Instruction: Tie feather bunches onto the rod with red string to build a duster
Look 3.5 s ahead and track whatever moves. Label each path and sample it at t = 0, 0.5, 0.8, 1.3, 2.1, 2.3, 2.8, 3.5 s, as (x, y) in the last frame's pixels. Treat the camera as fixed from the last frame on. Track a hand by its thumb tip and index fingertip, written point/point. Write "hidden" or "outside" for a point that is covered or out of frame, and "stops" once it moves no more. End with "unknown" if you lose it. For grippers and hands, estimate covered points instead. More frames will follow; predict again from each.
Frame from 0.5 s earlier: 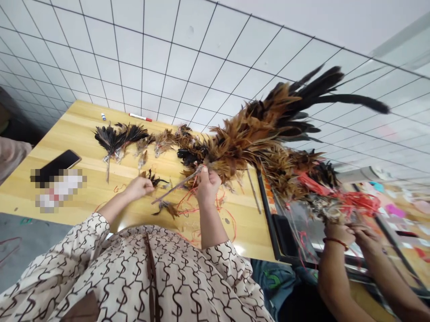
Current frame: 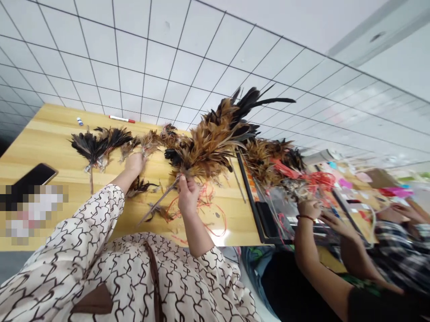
brown and black feather duster on a rod: (212, 141) (203, 145) (184, 138) (159, 133) (152, 136) (152, 136) (158, 141) (164, 146)
small brown feather bunch: (146, 149) (143, 154) (149, 162) (144, 174) (136, 176) (133, 177) hidden hidden
left hand: (146, 158)/(142, 159) (142, 162)/(143, 163) (148, 170)/(144, 172) (144, 182)/(140, 185) (138, 185)/(131, 194) (134, 187)/(128, 195) (131, 190)/(131, 197) (132, 192)/(136, 195)
right hand: (182, 173)/(179, 184) (177, 177)/(177, 189) (163, 173)/(165, 184) (143, 180)/(151, 189) (135, 186)/(140, 195) (133, 189)/(138, 195) (130, 186)/(142, 197) (130, 189)/(143, 199)

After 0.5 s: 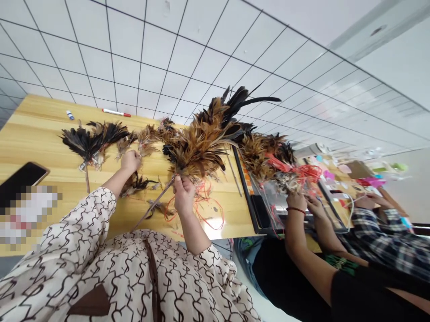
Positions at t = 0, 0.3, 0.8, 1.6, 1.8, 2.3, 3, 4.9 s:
brown and black feather duster on a rod: (204, 140) (184, 134) (158, 129) (151, 131) (151, 132) (157, 137) (164, 143) (170, 135)
small brown feather bunch: (140, 149) (147, 159) (143, 172) (134, 174) (132, 175) hidden hidden hidden
left hand: (139, 158)/(140, 159) (146, 167)/(142, 169) (144, 180)/(140, 183) (137, 184)/(129, 192) (133, 185)/(127, 194) (130, 189)/(130, 195) (131, 190)/(135, 193) (143, 198)/(143, 200)
right hand: (177, 174)/(176, 185) (162, 170)/(164, 180) (143, 178)/(150, 186) (135, 185)/(139, 193) (132, 188)/(137, 194) (129, 185)/(142, 195) (129, 188)/(143, 197) (136, 193)/(144, 200)

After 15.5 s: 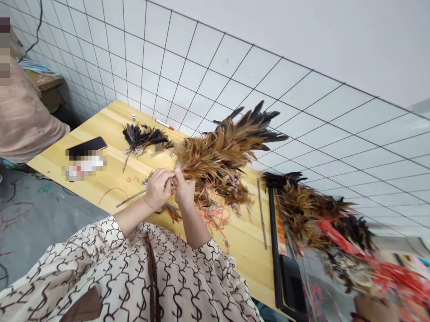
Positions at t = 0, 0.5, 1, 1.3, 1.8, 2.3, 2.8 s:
brown and black feather duster on a rod: (217, 150) (214, 142) (207, 138) (207, 137) (206, 137) (205, 139) (211, 149)
left hand: (171, 177)/(176, 177) (170, 179)/(176, 172) (163, 179)/(166, 179) (161, 180)/(164, 180) (170, 175)/(168, 186) (164, 175)/(166, 174) (164, 172)/(168, 171)
right hand: (173, 166)/(179, 182) (171, 169)/(171, 177) (166, 170)/(165, 179) (166, 170)/(167, 182) (167, 170)/(168, 181) (165, 170)/(168, 183) (167, 165)/(168, 179)

